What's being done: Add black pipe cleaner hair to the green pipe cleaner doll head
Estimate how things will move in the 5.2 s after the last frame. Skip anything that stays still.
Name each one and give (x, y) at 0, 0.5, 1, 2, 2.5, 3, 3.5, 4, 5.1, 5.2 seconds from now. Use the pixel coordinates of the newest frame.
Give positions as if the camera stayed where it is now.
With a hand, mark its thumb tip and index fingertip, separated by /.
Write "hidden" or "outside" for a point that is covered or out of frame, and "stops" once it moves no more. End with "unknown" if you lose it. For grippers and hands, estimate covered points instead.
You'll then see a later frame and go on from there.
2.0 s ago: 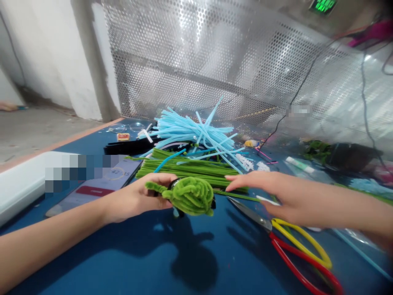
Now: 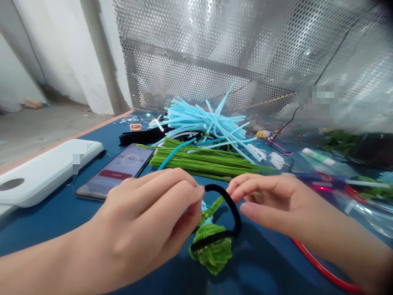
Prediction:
short black pipe cleaner piece: (227, 198) (218, 206) (213, 202) (204, 214) (211, 241) (212, 241) (214, 239) (218, 237) stops
left hand: (193, 196)/(195, 206) (208, 205)/(210, 212) (201, 210)/(206, 210) (204, 224)/(213, 212) (184, 254)/(194, 263) (178, 256)/(185, 266) (184, 250)/(188, 257) (182, 248)/(209, 263) (189, 248)/(209, 263) (189, 251)/(208, 255)
right hand: (231, 206)/(231, 207) (232, 207)/(227, 214) (230, 209)/(228, 215) (226, 211)/(221, 223) (237, 232)/(225, 238) (243, 240)/(237, 238) (246, 235)/(239, 236) (251, 235)/(240, 233) (245, 235)/(239, 229) (244, 235)/(239, 230)

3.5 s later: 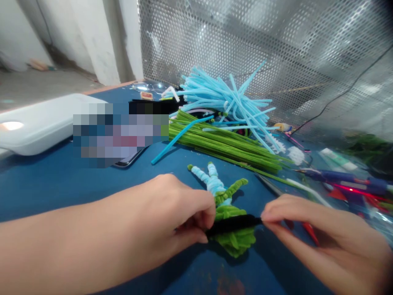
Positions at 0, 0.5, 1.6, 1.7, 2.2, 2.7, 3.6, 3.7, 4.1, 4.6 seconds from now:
short black pipe cleaner piece: (235, 222) (238, 221) (236, 221) (236, 221) (245, 221) (249, 221) (248, 216) (248, 217) (250, 217) (236, 219)
left hand: (200, 228)/(205, 235) (205, 225)/(237, 247) (211, 226)/(230, 246) (211, 230)/(229, 237) (217, 225)/(248, 213) (209, 229)/(245, 215) (214, 228)/(242, 225) (214, 228)/(242, 225) (209, 230)/(253, 227) (205, 206)/(224, 209)
right hand: (271, 223)/(266, 223) (273, 225)/(265, 221) (268, 224)/(263, 216) (268, 223)/(264, 217) (270, 219)/(265, 222) (267, 223)/(264, 227) (261, 218)/(257, 219) (264, 220)/(255, 218) (274, 219)/(254, 207) (277, 220)/(257, 209)

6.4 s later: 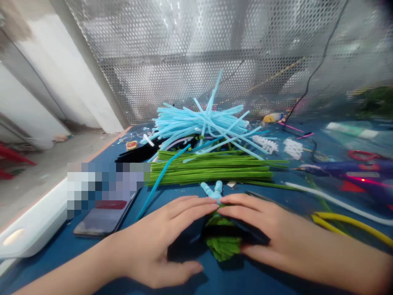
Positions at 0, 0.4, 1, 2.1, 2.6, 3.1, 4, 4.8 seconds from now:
left hand: (193, 264)/(218, 210) (191, 233)/(216, 235) (199, 234)/(221, 236) (202, 237)/(207, 241) (196, 245)/(207, 239) (192, 244)/(210, 242) (197, 250)/(212, 245) (194, 252)/(216, 243)
right hand: (244, 255)/(219, 214) (252, 224)/(233, 240) (251, 232)/(238, 241) (262, 245)/(238, 246) (262, 243)/(235, 245) (259, 240)/(238, 244) (248, 236)/(237, 234) (245, 253)/(233, 261)

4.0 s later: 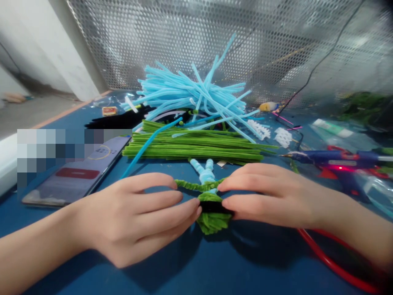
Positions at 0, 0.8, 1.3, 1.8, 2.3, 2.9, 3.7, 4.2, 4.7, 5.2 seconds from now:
green and blue pipe cleaner doll: (211, 197) (206, 197) (206, 197) (208, 196) (208, 197) (208, 197) (206, 207) stops
left hand: (180, 221)/(196, 217) (176, 223)/(201, 215) (189, 212)/(200, 213) (185, 215)/(208, 216) (192, 212)/(205, 211) (186, 215)/(207, 207) (244, 183)/(234, 166) (235, 177)/(229, 185) (229, 181)/(238, 179) (215, 177)/(220, 173)
right hand: (238, 208)/(225, 207) (233, 225)/(219, 232) (233, 223)/(220, 232) (241, 229)/(232, 237) (245, 215)/(224, 219) (237, 211)/(222, 201) unknown

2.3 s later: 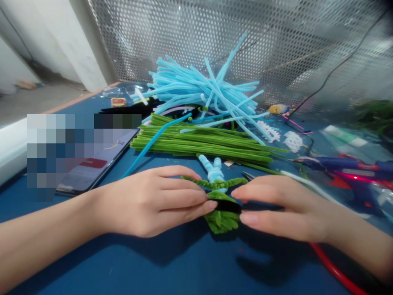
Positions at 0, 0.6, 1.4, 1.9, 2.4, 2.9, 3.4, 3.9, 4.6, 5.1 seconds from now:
green and blue pipe cleaner doll: (219, 196) (218, 196) (223, 207) (223, 207) (223, 207) (223, 207) (223, 207) (220, 197) stops
short black pipe cleaner piece: (225, 206) (223, 205) (235, 214) (235, 214) (235, 214) (235, 214) (235, 214) (222, 206) (221, 205) (221, 208)
left hand: (202, 210)/(213, 211) (194, 212)/(215, 206) (263, 185)/(251, 166) (253, 178)/(244, 186) (248, 181)/(258, 180) (231, 176)/(236, 173) (208, 143)/(206, 139) (196, 202)/(218, 210) (196, 205)/(210, 212) (196, 206)/(211, 211)
right hand: (258, 218)/(235, 221) (246, 213)/(233, 202) unknown

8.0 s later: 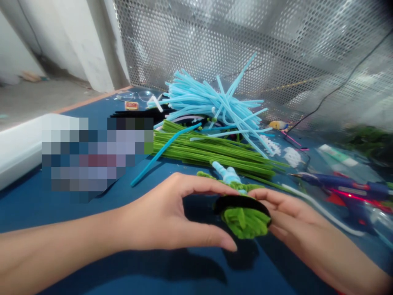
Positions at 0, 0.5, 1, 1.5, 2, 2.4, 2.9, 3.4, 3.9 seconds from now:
green and blue pipe cleaner doll: (241, 201) (257, 210) (253, 218) (255, 217) (256, 220) (257, 220) (260, 219) (256, 214) (273, 237)
short black pipe cleaner piece: (243, 202) (236, 239) (231, 245) (232, 242) (232, 244) (246, 254) (256, 255) (253, 247) (274, 236)
left hand: (235, 256)/(246, 202) (226, 221)/(239, 211) (222, 237)/(226, 219) (222, 230)/(228, 217) (217, 234)/(229, 225) (223, 250)/(249, 239) (220, 249)/(242, 249) (217, 234)/(241, 239) (226, 206)/(254, 195)
right hand: (256, 206)/(243, 199) (244, 223)/(230, 204) (237, 226)/(225, 213) (239, 226)/(229, 213) (240, 230)/(230, 212) (260, 229)/(248, 212) (261, 227)/(248, 215) (256, 218)/(246, 212) (263, 202)/(255, 221)

